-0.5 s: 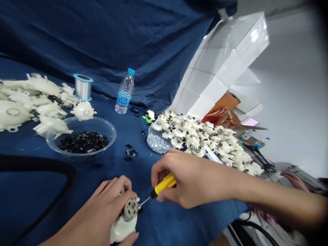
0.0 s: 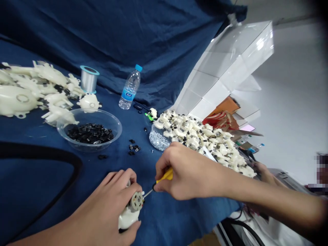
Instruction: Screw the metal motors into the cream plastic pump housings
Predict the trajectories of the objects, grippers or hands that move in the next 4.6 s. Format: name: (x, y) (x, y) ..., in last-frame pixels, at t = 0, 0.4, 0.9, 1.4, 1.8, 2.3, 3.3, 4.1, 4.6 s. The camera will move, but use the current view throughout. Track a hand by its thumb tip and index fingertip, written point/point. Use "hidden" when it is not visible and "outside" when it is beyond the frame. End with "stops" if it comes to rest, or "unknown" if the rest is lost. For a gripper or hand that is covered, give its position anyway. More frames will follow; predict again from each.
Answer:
yellow-handled screwdriver: (162, 180) (164, 182) (160, 189) (161, 182) (164, 177) (159, 190) (159, 188) (153, 187) (161, 181)
left hand: (131, 217)/(140, 203) (133, 216)/(138, 204) (136, 216)/(134, 206) (132, 212)/(137, 202) (129, 216)/(136, 210) (130, 215)/(146, 184) (126, 215)/(144, 193) (125, 216)/(142, 189) (131, 213)/(145, 184)
right hand: (162, 186)/(160, 189) (172, 189)/(160, 184) (166, 187)/(158, 187) (159, 185)/(173, 188) (154, 186)/(164, 184) (162, 195)/(159, 191) (145, 190)/(162, 190) (155, 191)/(151, 191) (151, 185)/(154, 185)

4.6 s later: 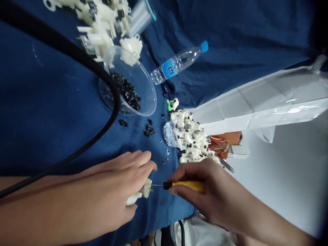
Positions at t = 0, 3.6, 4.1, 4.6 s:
yellow-handled screwdriver: (178, 185) (190, 186) stops
cream pump housing with motor: (138, 193) (162, 188) (162, 183) (159, 187)
right hand: (168, 184)/(168, 183) (180, 201)/(165, 184) (188, 198)/(165, 182) (177, 204)/(167, 188)

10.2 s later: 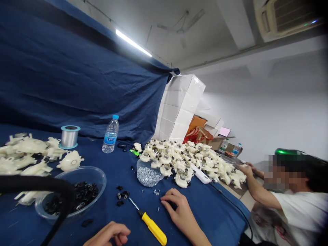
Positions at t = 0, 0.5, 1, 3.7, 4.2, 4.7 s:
cream pump housing with motor: hidden hidden hidden (218, 179) (227, 181) (199, 183)
right hand: (162, 198)/(160, 201) (164, 195)/(165, 197) (164, 195)/(165, 197) (212, 174)/(214, 171) (221, 172)/(220, 172) (201, 181)/(199, 182)

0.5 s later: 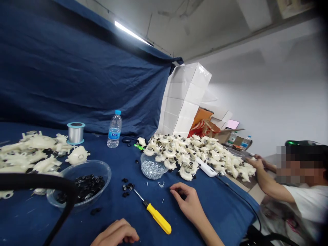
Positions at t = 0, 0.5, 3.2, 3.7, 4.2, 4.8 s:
cream pump housing with motor: hidden hidden (225, 172) (235, 174) (205, 177) (149, 205)
right hand: (169, 188)/(170, 190) (169, 188)/(170, 190) (219, 167)/(221, 165) (229, 165)/(228, 165) (207, 174)/(205, 175) (155, 201)/(148, 186)

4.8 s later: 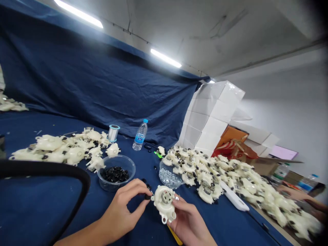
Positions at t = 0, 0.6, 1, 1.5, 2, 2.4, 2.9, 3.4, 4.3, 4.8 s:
cream pump housing with motor: (165, 203) (156, 198) (158, 200) (155, 196) (148, 216) (143, 224) (145, 225) (145, 225) (141, 233) (140, 232)
small black plastic clip: (148, 197) (143, 191) (144, 189) (144, 190) (144, 192) (147, 194) (154, 208) (154, 210) (165, 192) (163, 197)
left hand: (146, 197)/(152, 197) (145, 192)/(154, 188) (145, 192)/(149, 188) (143, 190)/(149, 188) (142, 192)/(149, 193) (144, 196)/(152, 193) (144, 205)/(160, 200) (146, 206)/(163, 203) outside/(156, 212) outside/(155, 222)
right hand: (170, 202)/(165, 189) (161, 201)/(156, 185) (159, 211)/(156, 189) (158, 211)/(154, 187) (141, 245)/(145, 204) outside/(137, 212) (151, 212)/(150, 195) (151, 217)/(153, 203) (164, 194)/(163, 188) (163, 199)/(162, 193)

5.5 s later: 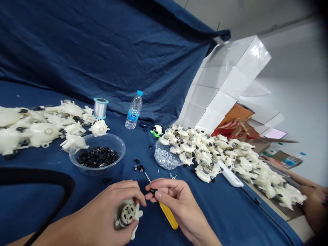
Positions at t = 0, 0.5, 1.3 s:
small black plastic clip: (154, 192) (155, 196) (151, 205)
left hand: (130, 219)/(144, 210) (130, 222)/(141, 210) (132, 219)/(139, 215)
right hand: (153, 193)/(150, 186) (151, 209)/(154, 189) (144, 215)/(156, 204)

